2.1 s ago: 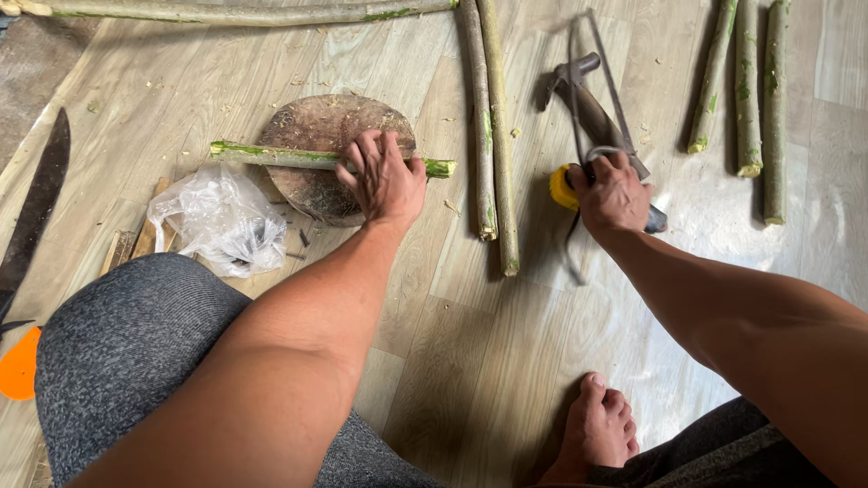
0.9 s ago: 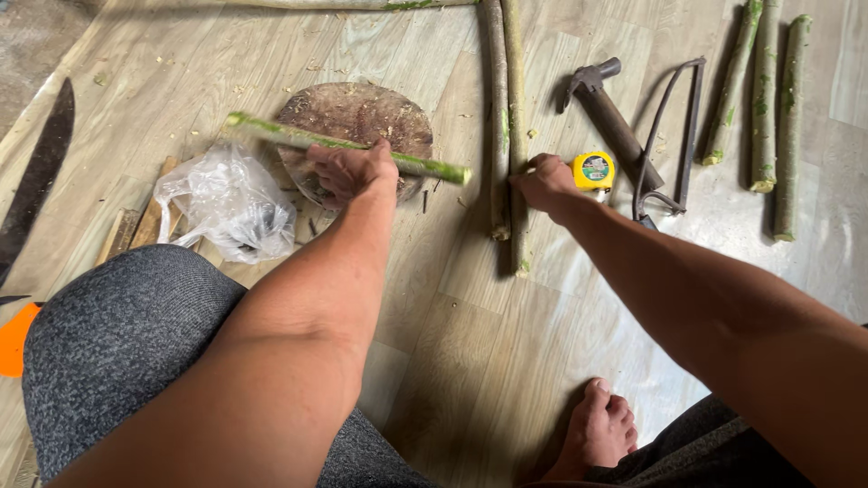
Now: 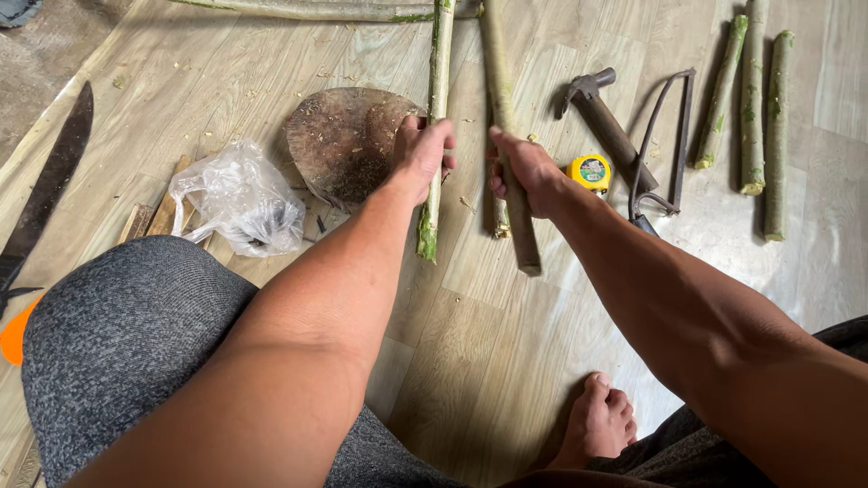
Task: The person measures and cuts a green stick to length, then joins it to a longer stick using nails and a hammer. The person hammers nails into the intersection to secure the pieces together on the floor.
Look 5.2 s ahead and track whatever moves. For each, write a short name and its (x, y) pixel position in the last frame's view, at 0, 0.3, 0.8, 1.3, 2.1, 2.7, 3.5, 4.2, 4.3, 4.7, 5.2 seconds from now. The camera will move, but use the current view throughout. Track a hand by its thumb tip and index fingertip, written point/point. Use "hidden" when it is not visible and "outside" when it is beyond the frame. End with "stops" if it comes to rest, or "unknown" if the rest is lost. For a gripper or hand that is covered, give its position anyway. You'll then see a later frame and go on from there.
short green stick: (437, 122) (428, 117) (386, 113) (382, 123) (430, 122) (471, 141) (477, 159) (532, 149) (546, 155) (549, 152) (553, 144)
long straight green stick: (502, 108) (476, 113) (430, 119) (428, 112) (526, 103) (540, 84) (477, 174) (487, 173) (465, 167) (470, 159) (472, 157)
long curved grey-green stick: (494, 115) (494, 115) (494, 115) (494, 115) (494, 115) (494, 115) (570, 109) (579, 112) stops
left hand: (450, 135)/(436, 129) (449, 131)/(436, 124) (422, 101)/(414, 113) (409, 100)/(414, 107) (444, 123)/(439, 137) (494, 147)/(468, 172) (490, 150)/(494, 171) (495, 184)/(475, 133) (477, 189)/(452, 145) (472, 185)/(456, 132) (463, 159)/(461, 111)
right hand: (497, 130)/(491, 156) (480, 157)/(492, 170) (506, 180)/(503, 173) (502, 126)/(510, 128) (589, 69)/(551, 102) (550, 64)/(525, 92) (585, 184)/(588, 152) (528, 185)/(537, 148) (546, 175)/(550, 149) (558, 177)/(556, 142) (576, 150)/(549, 134)

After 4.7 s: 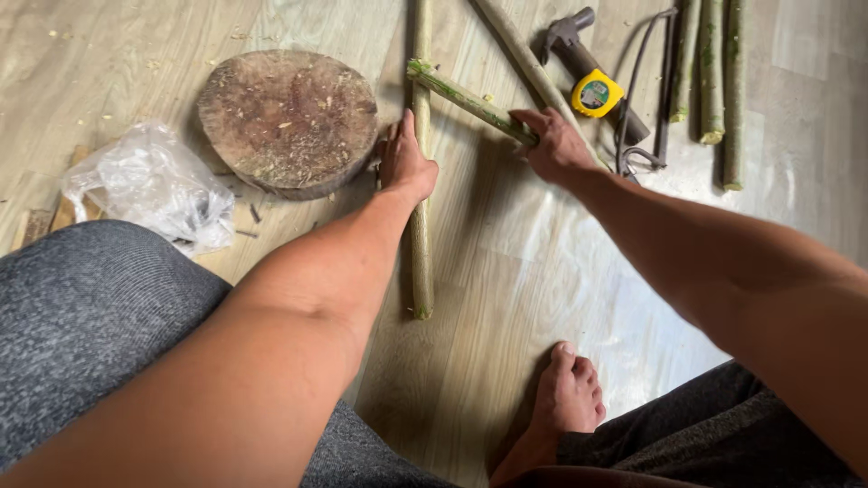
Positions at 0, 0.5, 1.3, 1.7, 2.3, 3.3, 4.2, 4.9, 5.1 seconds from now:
short green stick: (505, 122) (508, 114) (503, 121) (497, 108) (485, 119) (538, 118) (461, 106) (462, 108) (457, 114)
long straight green stick: (420, 136) (422, 133) (425, 134) (420, 135) (417, 135) (471, 130) (400, 126) stops
long curved grey-green stick: (537, 79) (537, 79) (540, 77) (583, 70) (601, 60) (560, 29) stops
left hand: (425, 165)/(402, 106) (413, 136)/(405, 81) (407, 113)/(401, 113) (401, 124)/(407, 112) (396, 142)/(391, 118) (463, 139)/(464, 111) (409, 120)/(397, 88) (437, 91)/(437, 89) (443, 93)/(439, 93)
right hand: (515, 149)/(511, 111) (532, 119)/(503, 103) (572, 150)/(595, 144) (598, 133)/(610, 140) (580, 148)/(609, 120) (567, 141)/(574, 138) (436, 81)/(436, 80) (445, 73)/(458, 67) (474, 67)/(473, 62)

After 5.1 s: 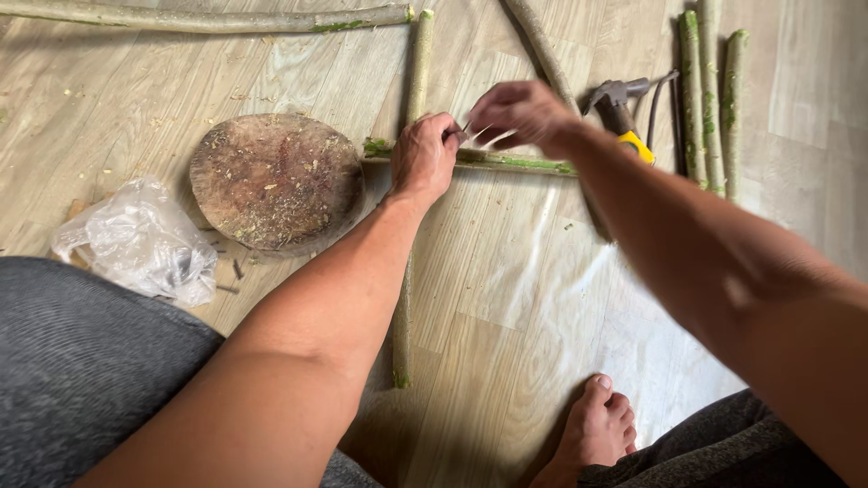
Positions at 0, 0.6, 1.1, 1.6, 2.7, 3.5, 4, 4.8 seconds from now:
short green stick: (473, 159) (486, 157) (489, 163) (489, 169) (509, 177) (510, 183) (509, 189) (505, 183)
claw hammer: (618, 119) (632, 133) (645, 100) (592, 57) (505, 183) (494, 200) (494, 198) (490, 187)
small metal nail: (461, 130) (410, 135) (420, 141) (412, 150) (425, 152) (425, 157) (424, 165) (420, 166)
left hand: (460, 138)/(456, 138) (412, 141)/(407, 142) (418, 156)/(415, 153) (413, 150)/(407, 152) (424, 147)/(421, 150) (426, 168)/(426, 166) (422, 160)/(417, 161) (421, 167)/(418, 165)
right hand: (491, 114)/(491, 110) (626, 131)/(646, 122) (648, 98)/(657, 102) (586, 23)/(580, 35) (476, 179)/(488, 173) (467, 184)/(475, 171) (466, 183)/(476, 179) (457, 167)/(476, 174)

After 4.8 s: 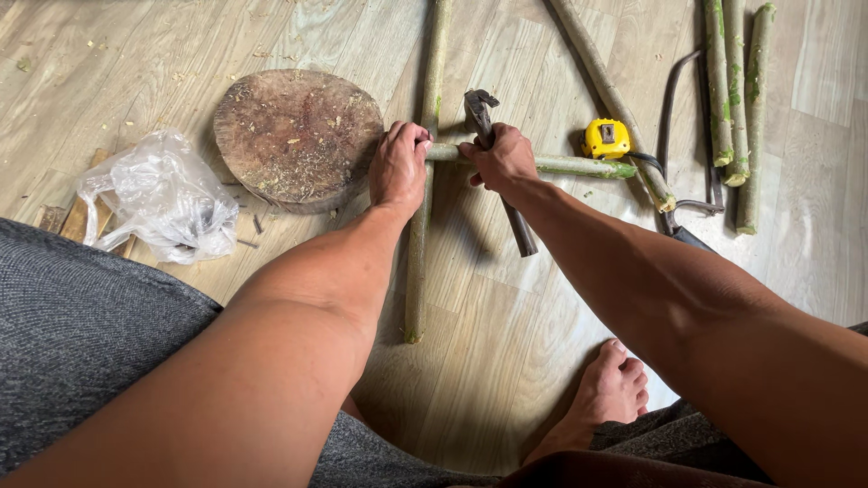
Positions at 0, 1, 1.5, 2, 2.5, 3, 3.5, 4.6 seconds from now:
claw hammer: (495, 157) (494, 121) (493, 117) (495, 120) (495, 111) (487, 149) (482, 147) (495, 140)
right hand: (462, 143)/(481, 151) (457, 102)/(474, 128) (461, 97)/(478, 123) (458, 99)/(476, 125) (463, 84)/(481, 117) (453, 116)/(471, 148) (450, 119)/(468, 135) (464, 101)/(480, 133)

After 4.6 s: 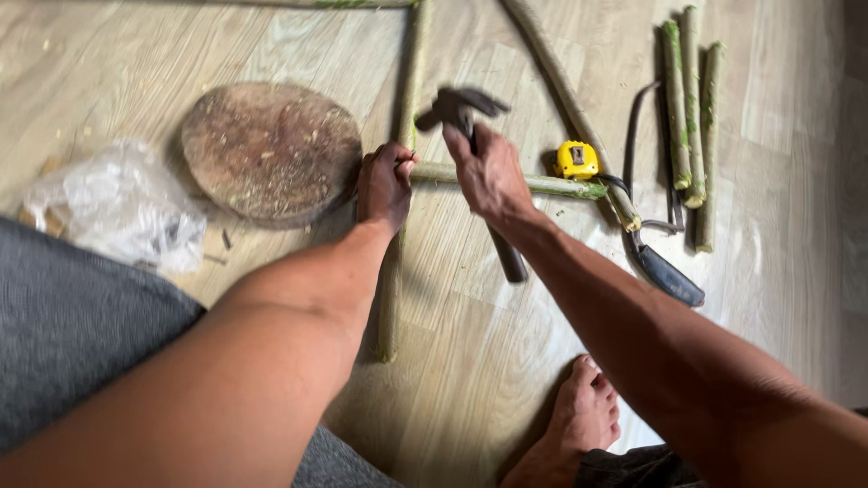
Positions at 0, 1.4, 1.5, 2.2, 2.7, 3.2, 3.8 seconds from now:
short green stick: (490, 179) (492, 176) (496, 176) (500, 175) (504, 173) (514, 174) (504, 175)
claw hammer: (477, 163) (479, 191) (481, 190) (491, 185) (495, 185) (502, 185) (493, 123)
left hand: (406, 163)/(408, 159) (392, 148)/(379, 153) (412, 155)/(375, 158) (420, 184)/(399, 181) (402, 140)/(395, 153) (414, 140)/(410, 157) (404, 147)/(408, 155)
right hand: (449, 125)/(462, 155) (454, 152)/(465, 176) (456, 151)/(467, 175) (462, 148)/(471, 169) (469, 148)/(477, 166) (478, 148)/(485, 169) (473, 100)/(474, 125)

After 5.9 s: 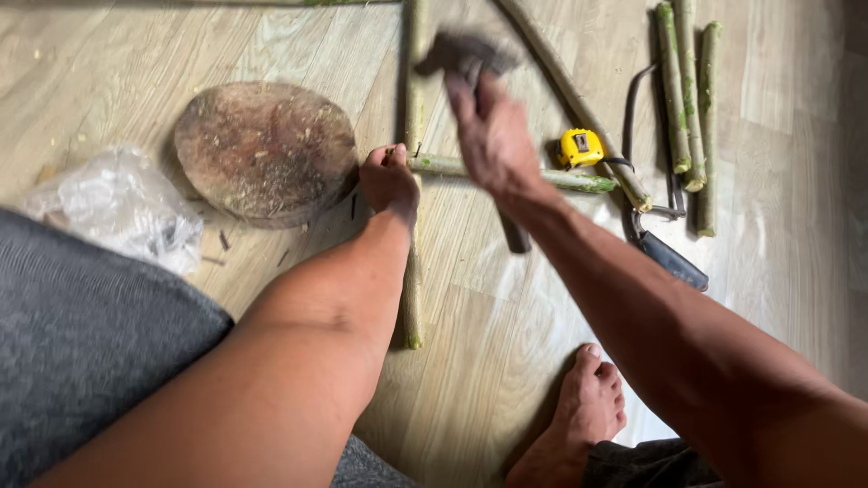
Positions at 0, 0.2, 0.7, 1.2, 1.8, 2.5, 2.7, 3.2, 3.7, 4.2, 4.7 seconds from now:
claw hammer: (484, 119) (477, 157) (486, 141) (481, 161) (476, 194) (482, 184) (498, 111) (493, 102) (487, 140) (481, 175) (481, 192)
left hand: (400, 150)/(399, 154) (402, 151)/(400, 155) (401, 153)/(398, 156) (401, 154)/(400, 151) (426, 167)/(422, 158) (419, 158)/(418, 155) (417, 157)/(417, 157) (418, 158)/(415, 160) (420, 161)/(419, 161) (417, 163)/(420, 157) (403, 151)/(397, 164)
right hand: (464, 92)/(463, 115) (446, 107)/(454, 124) (464, 96)/(453, 113) (452, 121)/(465, 145) (446, 179)/(468, 176) (451, 145)/(460, 168) (479, 80)/(470, 112) (472, 76)/(466, 105) (468, 78)/(467, 116) (460, 144)/(461, 165) (461, 164)/(464, 178)

